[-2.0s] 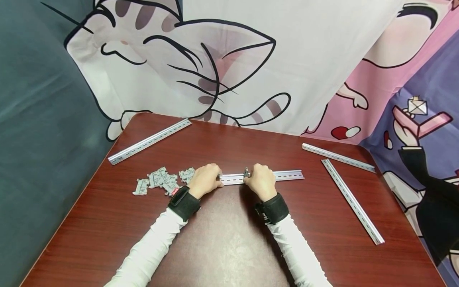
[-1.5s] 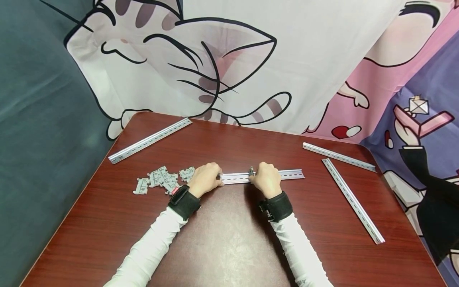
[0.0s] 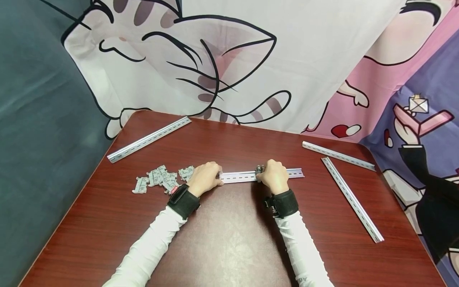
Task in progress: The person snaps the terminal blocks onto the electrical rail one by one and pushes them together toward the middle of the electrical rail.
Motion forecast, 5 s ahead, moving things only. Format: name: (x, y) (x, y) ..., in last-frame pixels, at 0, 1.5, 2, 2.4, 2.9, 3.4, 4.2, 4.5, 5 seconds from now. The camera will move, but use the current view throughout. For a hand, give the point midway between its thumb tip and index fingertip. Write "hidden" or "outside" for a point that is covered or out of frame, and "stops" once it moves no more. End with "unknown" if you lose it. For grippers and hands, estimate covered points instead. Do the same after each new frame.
slotted metal rail: (260, 175) (261, 176) (261, 174) (262, 167) (260, 161) (260, 156) (259, 150) (258, 148) (258, 144)
group of gray terminal blocks: (260, 172) (263, 173) (264, 170) (264, 163) (262, 158) (262, 153) (261, 147) (260, 145) (260, 141)
left hand: (216, 181) (173, 188) (161, 205) (160, 209) (163, 209) (169, 212) (172, 215) stops
right hand: (256, 177) (260, 177) (262, 174) (261, 166) (259, 159) (258, 154) (258, 147) (257, 145) (257, 141)

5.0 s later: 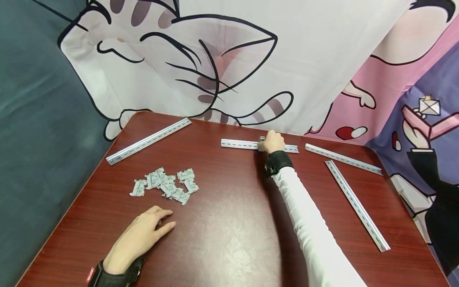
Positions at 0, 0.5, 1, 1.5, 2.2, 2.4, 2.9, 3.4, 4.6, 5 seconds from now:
slotted metal rail: (260, 146) (260, 142) (260, 139) stops
slotted metal rail: (354, 201) (354, 201) (354, 201) (354, 201) (354, 201) (354, 201) (354, 201) (353, 199) (332, 192) (326, 190)
right hand: (258, 143) (258, 138) (258, 137) (258, 133) (264, 137) (282, 146) (328, 176) (326, 182) (304, 179) (297, 178)

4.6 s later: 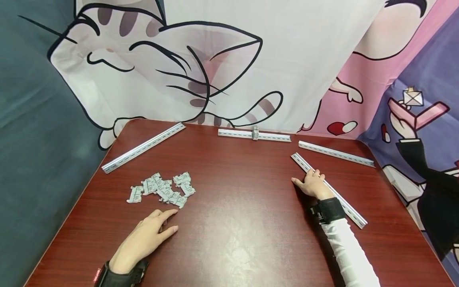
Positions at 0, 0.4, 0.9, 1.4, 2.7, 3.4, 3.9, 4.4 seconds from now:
slotted metal rail: (326, 187) (320, 185) (311, 183) (301, 180) (275, 175) (265, 175) (258, 175) (253, 177)
left hand: (172, 220) (172, 221) (173, 221) (172, 221) (172, 220) (172, 223) (171, 224) (176, 195)
right hand: (297, 176) (291, 175) (283, 174) (272, 174) (248, 173) (236, 178) (231, 181) (228, 186)

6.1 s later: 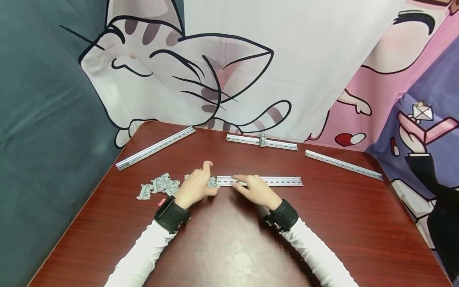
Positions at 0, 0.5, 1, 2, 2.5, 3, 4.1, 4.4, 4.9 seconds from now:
gray terminal block: (212, 183) (224, 180) (225, 179) (223, 177) (222, 177) hidden hidden hidden hidden
left hand: (209, 177) (220, 177) (210, 191) (213, 196) (213, 195) (211, 196) (213, 194) (204, 187) (187, 178)
right hand: (226, 181) (221, 184) (222, 182) (219, 182) (217, 183) stops

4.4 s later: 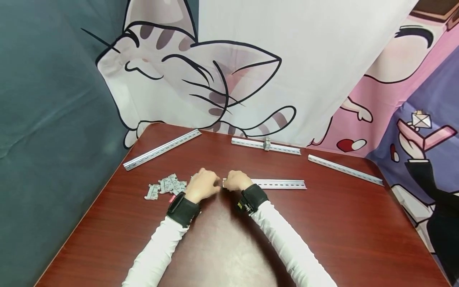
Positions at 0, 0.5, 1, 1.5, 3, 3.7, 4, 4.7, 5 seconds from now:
gray terminal block: (199, 178) (200, 179) (201, 179) (212, 176) (242, 174) (243, 180) stops
left hand: (212, 188) (194, 179) (194, 180) (206, 178) (219, 185) (221, 191) stops
right hand: (222, 186) (222, 184) (223, 183) (223, 174) (239, 175) (240, 183) stops

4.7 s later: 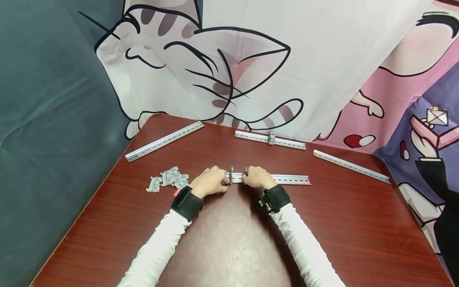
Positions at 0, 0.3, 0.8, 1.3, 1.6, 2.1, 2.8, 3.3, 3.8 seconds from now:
gray terminal block: (194, 195) (194, 195) (194, 195) (194, 195) (194, 197) (195, 196) (217, 191) (229, 186) (253, 184)
left hand: (224, 187) (223, 188) (219, 186) (196, 190) (193, 201) (192, 201) (217, 194) (227, 186) (222, 183)
right hand: (240, 180) (240, 179) (239, 179) (239, 180) (239, 181) (239, 179) (235, 186) (227, 188) (252, 184)

